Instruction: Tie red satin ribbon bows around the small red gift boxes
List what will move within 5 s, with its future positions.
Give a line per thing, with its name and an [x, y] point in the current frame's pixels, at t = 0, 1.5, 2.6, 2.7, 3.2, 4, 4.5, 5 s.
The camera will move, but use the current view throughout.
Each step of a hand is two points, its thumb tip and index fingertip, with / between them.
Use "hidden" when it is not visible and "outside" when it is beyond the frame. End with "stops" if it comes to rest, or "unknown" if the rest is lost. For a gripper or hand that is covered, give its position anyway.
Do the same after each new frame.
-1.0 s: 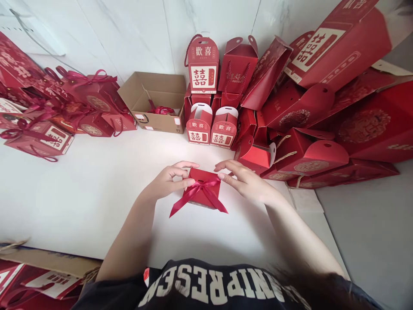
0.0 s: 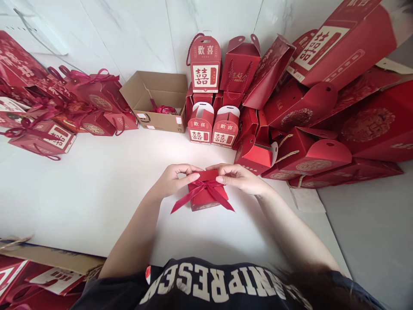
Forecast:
small red gift box with satin bow: [207, 189] [204, 182] [200, 183] [201, 182] [202, 182] [205, 183] [198, 184] [203, 179]
left hand: [198, 175]/[196, 182] [193, 170]/[180, 182] [190, 171]/[176, 179] [190, 171]/[177, 179] [191, 171]/[177, 178] [193, 172]/[181, 182] [198, 177]/[182, 182] [196, 177]/[186, 184]
right hand: [218, 179]/[226, 186] [217, 181]/[228, 186] [215, 186]/[221, 184] [216, 185]/[223, 188] [219, 189]/[221, 194] [237, 184]/[236, 188] [193, 216]/[190, 213] [199, 207]/[187, 201]

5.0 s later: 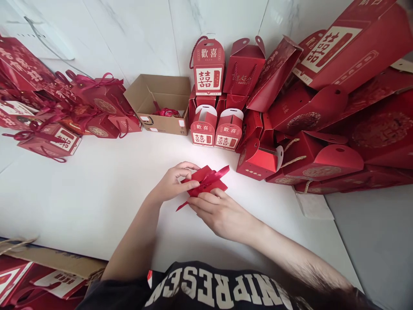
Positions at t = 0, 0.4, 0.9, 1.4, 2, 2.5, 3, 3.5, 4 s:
small red gift box with satin bow: [206, 183] [206, 189] [206, 189] [206, 187] [205, 188] [207, 195] [206, 196] [209, 196] [211, 194]
left hand: [199, 181]/[189, 188] [203, 186]/[186, 187] [203, 187]/[185, 187] [203, 184]/[187, 186] [201, 184]/[195, 189] [204, 200]/[188, 192] [207, 198]/[188, 190] [204, 214]/[198, 195] [204, 208]/[206, 191]
right hand: [201, 213]/[189, 206] [228, 214]/[217, 222] [220, 173]/[229, 181] [225, 212]/[237, 220] [223, 174]/[216, 168] [237, 196]/[235, 190] [253, 191]/[245, 175] [217, 181]/[219, 190] [225, 192]/[227, 197]

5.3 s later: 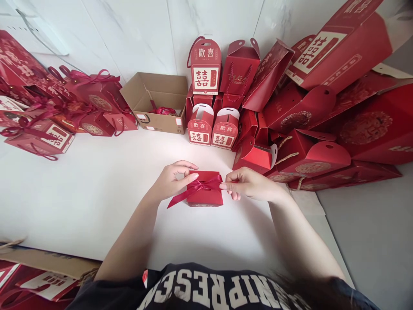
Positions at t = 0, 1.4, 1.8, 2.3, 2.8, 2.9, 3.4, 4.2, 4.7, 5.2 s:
small red gift box with satin bow: [204, 188] [200, 185] [199, 189] [200, 188] [200, 188] [199, 188] [200, 188] [201, 186] [208, 142] [209, 152]
left hand: [197, 175]/[186, 186] [192, 185]/[188, 184] [198, 184]/[200, 175] [201, 188]/[198, 175] [200, 187]/[203, 182] [199, 186]/[203, 186] [204, 190]/[203, 181] [195, 203]/[185, 172] [196, 158]/[193, 116] [196, 169]/[205, 129]
right hand: [221, 185]/[230, 195] [190, 225]/[181, 207] [222, 212]/[204, 212] [228, 189]/[235, 202] [221, 188]/[220, 187] [222, 198]/[219, 202] [220, 204]/[216, 215] [222, 172]/[223, 177] [226, 133]/[234, 133] [233, 134]/[232, 131]

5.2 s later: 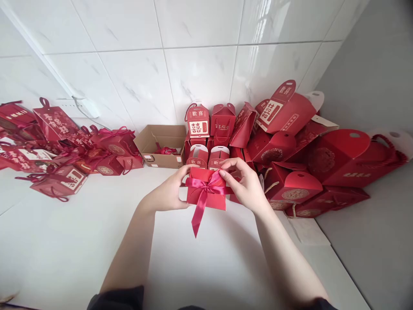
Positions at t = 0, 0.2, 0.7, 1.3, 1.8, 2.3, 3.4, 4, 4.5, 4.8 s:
small red gift box with satin bow: [206, 188] [201, 184] [201, 176] [202, 176] [202, 193] [203, 194] stops
left hand: [197, 203]/[202, 168] [194, 201]/[197, 164] [182, 169]/[182, 166] [184, 175]/[181, 179] [194, 199]/[191, 202] [197, 188]/[190, 198] stops
right hand: [223, 173]/[222, 170] [212, 210]/[215, 156] [211, 195]/[220, 150] [209, 196]/[220, 150] [209, 209]/[207, 172] [214, 183]/[210, 177] [215, 185]/[210, 179] [216, 183]/[211, 177] [221, 188]/[214, 182] [221, 189]/[215, 185]

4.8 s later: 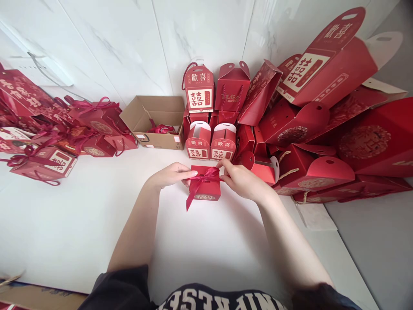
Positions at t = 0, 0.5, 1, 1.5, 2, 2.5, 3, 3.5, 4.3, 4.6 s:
small red gift box with satin bow: [205, 183] [203, 184] [202, 186] [201, 189] [204, 190] [202, 189] [199, 182] stops
left hand: [199, 173]/[191, 184] [197, 177]/[188, 185] [194, 189]/[189, 184] [189, 193]/[172, 199] [186, 199]/[178, 201] [189, 206]/[198, 162] [195, 202]/[206, 158] [195, 196]/[202, 160] [190, 197]/[199, 163] [189, 200]/[197, 163]
right hand: [224, 175]/[217, 169] [225, 178]/[217, 167] [212, 169]/[213, 175] [209, 177]/[217, 188] [213, 175]/[217, 183] [214, 208]/[206, 161] [200, 206]/[202, 158] [206, 198]/[208, 152] [204, 188]/[209, 154] [207, 189]/[206, 156]

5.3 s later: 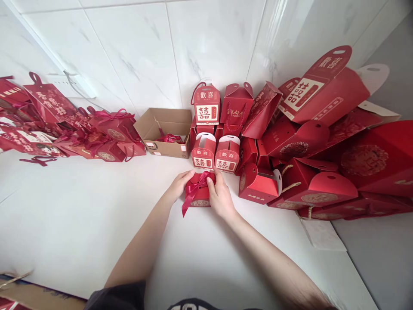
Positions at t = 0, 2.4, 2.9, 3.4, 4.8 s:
small red gift box with satin bow: [199, 190] [52, 161] [52, 161] [52, 161] hidden
red satin ribbon: [170, 138] [170, 138] [170, 138] [160, 112] [217, 192]
left hand: [196, 170]/[203, 175] [104, 175]/[94, 175] [164, 133]/[160, 128] [136, 75]/[150, 91] [215, 199]/[211, 202]
right hand: [210, 178]/[213, 166] [213, 197]/[211, 193] [212, 198]/[211, 192] [211, 198]/[210, 193] [226, 189]/[229, 200]

